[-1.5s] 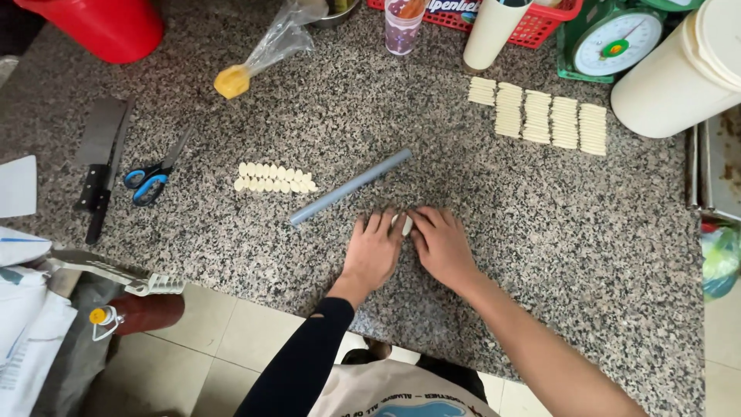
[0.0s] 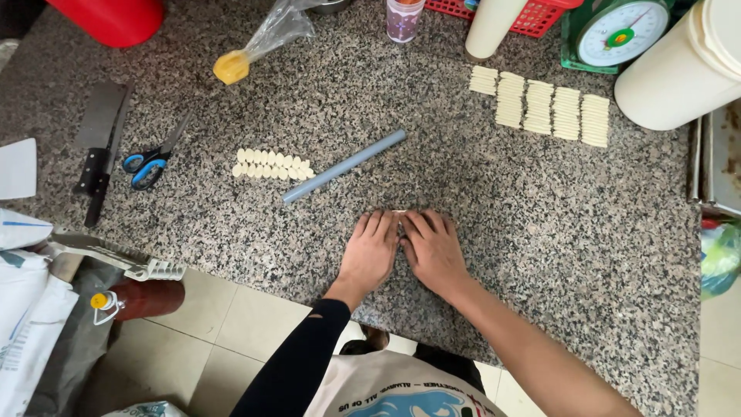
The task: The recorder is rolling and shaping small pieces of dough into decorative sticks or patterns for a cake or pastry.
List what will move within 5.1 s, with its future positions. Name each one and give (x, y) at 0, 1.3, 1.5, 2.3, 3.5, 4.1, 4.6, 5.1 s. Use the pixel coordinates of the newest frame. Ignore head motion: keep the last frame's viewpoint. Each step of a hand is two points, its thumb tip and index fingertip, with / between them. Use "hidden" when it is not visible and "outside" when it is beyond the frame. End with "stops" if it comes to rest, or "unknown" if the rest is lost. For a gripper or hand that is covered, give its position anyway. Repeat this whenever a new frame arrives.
small pale dough piece: (399, 214) (401, 220) (402, 221) (399, 225) (402, 220) (409, 214) (410, 208) (416, 219)
left hand: (396, 243)/(392, 215) (398, 247)/(393, 224) (398, 247)/(394, 220) (395, 257)/(391, 230) (392, 224)/(393, 218) (412, 237)/(404, 207) (403, 224)/(399, 198) (412, 249)/(405, 218)
right hand: (405, 242)/(406, 218) (406, 247)/(406, 227) (406, 248)/(406, 226) (407, 254)/(405, 232) (412, 222)/(414, 215) (414, 239)/(415, 209) (417, 228)/(420, 200) (411, 251)/(411, 221)

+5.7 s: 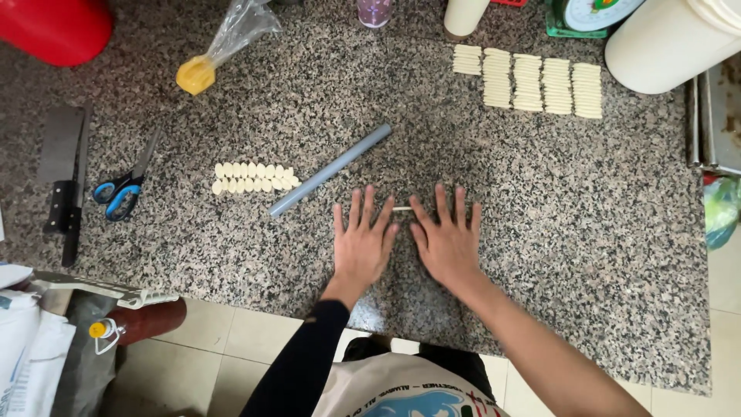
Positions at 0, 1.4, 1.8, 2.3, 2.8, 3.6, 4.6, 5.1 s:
small pale dough piece: (402, 208) (406, 215) (412, 204) (411, 208) (411, 209) (412, 203) (455, 109) (461, 74)
left hand: (394, 227)/(390, 197) (394, 243)/(390, 211) (404, 222)/(401, 193) (399, 229)/(396, 197) (397, 231)/(395, 200) (399, 203)/(399, 197) (441, 105)/(441, 104) (445, 76)/(446, 72)
right hand: (414, 227)/(413, 198) (422, 247)/(424, 215) (421, 227)/(424, 196) (422, 234)/(427, 202) (423, 237)/(428, 204) (427, 207)/(430, 201) (469, 111)/(470, 103) (477, 79)/(480, 74)

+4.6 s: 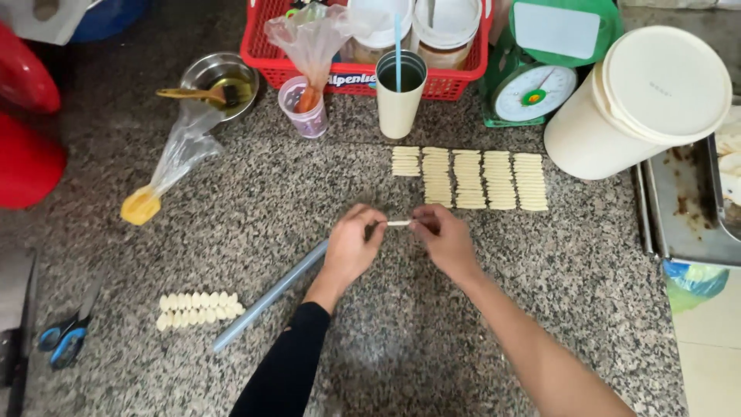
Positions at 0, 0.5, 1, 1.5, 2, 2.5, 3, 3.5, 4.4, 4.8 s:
small pale dough piece: (398, 224) (407, 180) (407, 178) (408, 179) (399, 188) stops
small pale dough piece: (162, 323) (162, 323) (162, 323) (162, 323) (162, 323) (162, 323) (162, 323) (154, 325) (167, 308) (237, 303)
left hand: (382, 225)/(383, 222) (391, 183)/(392, 179) (391, 183)/(393, 176) (391, 184)/(394, 177) (384, 188)/(386, 177) (379, 294)/(368, 251) (179, 351)/(173, 327) (149, 340)/(139, 325) (133, 322)/(143, 315) (216, 310)/(224, 305)
right hand: (414, 223)/(415, 214) (422, 185)/(424, 179) (422, 183)/(424, 179) (426, 183)/(427, 180) (432, 196)/(428, 184) (382, 234)/(361, 246) (267, 276)/(267, 266) (153, 337)/(148, 319) (167, 319)/(154, 303) (230, 313)/(232, 315)

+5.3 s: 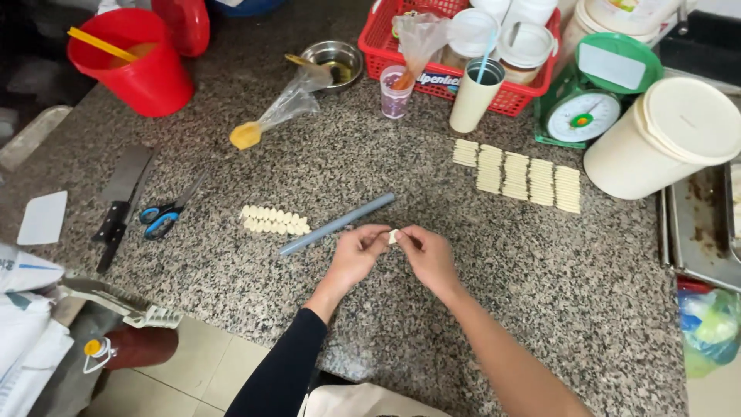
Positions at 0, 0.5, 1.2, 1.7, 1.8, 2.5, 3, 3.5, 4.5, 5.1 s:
blue-grey rolling pin: (338, 224) (338, 224) (338, 224) (338, 224) (338, 224) (338, 224) (395, 261) (398, 256) (399, 248) (397, 249)
small pale dough piece: (393, 236) (408, 251) (401, 254) (403, 255) (403, 256) (405, 255) stops
left hand: (386, 237)/(391, 232) (396, 257)/(399, 253) (396, 264)/(399, 243) (398, 269)/(399, 244) (398, 268)/(398, 244) (369, 246)/(363, 221) (378, 276)/(401, 249) (393, 251)/(385, 227) (382, 258)/(386, 237) (387, 235)/(383, 211)
right hand: (397, 235)/(398, 237) (423, 249)/(421, 234) (407, 273)/(406, 251) (408, 269)/(405, 246) (410, 267)/(407, 248) (411, 270)/(412, 249) (415, 268)/(412, 244) (414, 246)/(417, 226) (419, 254)/(422, 240) (421, 229)/(424, 212)

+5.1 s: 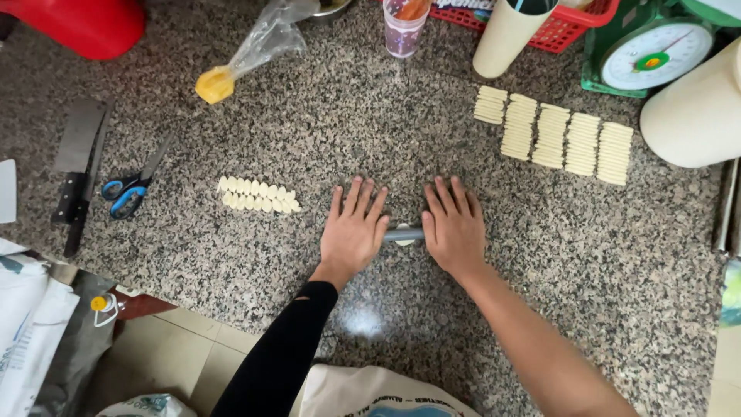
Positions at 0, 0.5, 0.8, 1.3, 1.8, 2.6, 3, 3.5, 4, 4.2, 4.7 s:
blue-grey rolling pin: (397, 235) (404, 252) (375, 216) (362, 205) stops
small pale dough piece: (404, 237) (404, 237) (404, 237) (406, 242) (409, 249) (407, 248) (407, 246) (407, 247) (407, 251) stops
left hand: (386, 218)/(382, 188) (390, 261)/(392, 232) (350, 245)/(361, 210) (400, 280)/(405, 252) (401, 259)/(400, 229) (403, 264)/(401, 237) (401, 270)/(399, 239) (400, 272)/(398, 243) (402, 275)/(399, 244) stops
right hand: (427, 211)/(430, 188) (432, 250)/(437, 219) (427, 255)/(427, 231) (419, 278)/(415, 249) (412, 259)/(411, 234) (416, 263)/(413, 241) (413, 270)/(411, 246) (413, 273)/(414, 250) (412, 276)/(413, 251) stops

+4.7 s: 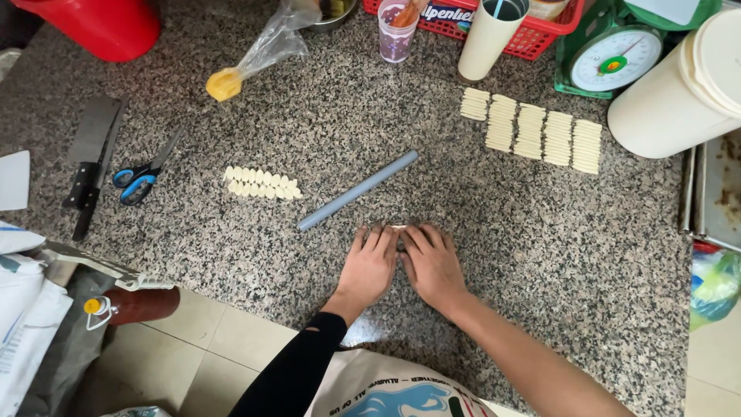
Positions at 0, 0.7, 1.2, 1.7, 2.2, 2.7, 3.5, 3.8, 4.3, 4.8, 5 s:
small pale dough piece: (399, 227) (399, 228) (398, 232) (405, 234) (414, 242) (411, 242) (416, 231) (415, 240) (414, 241) (417, 234) (416, 234)
left hand: (396, 256)/(392, 228) (395, 258)/(392, 229) (391, 261)/(390, 238) (397, 240)/(396, 233) (406, 267)/(401, 236) (403, 272)/(402, 241) (418, 246)/(412, 216) (402, 270)/(403, 239) (400, 268)/(398, 233) (408, 259)/(407, 227) (405, 256)/(405, 224)
right hand: (404, 256)/(405, 234) (403, 259)/(404, 235) (404, 258)/(405, 243) (414, 238)/(414, 229) (410, 270)/(409, 239) (416, 273)/(415, 243) (419, 248)/(422, 221) (424, 270)/(425, 241) (428, 272)/(431, 241) (423, 263)/(427, 234) (425, 259)/(428, 231)

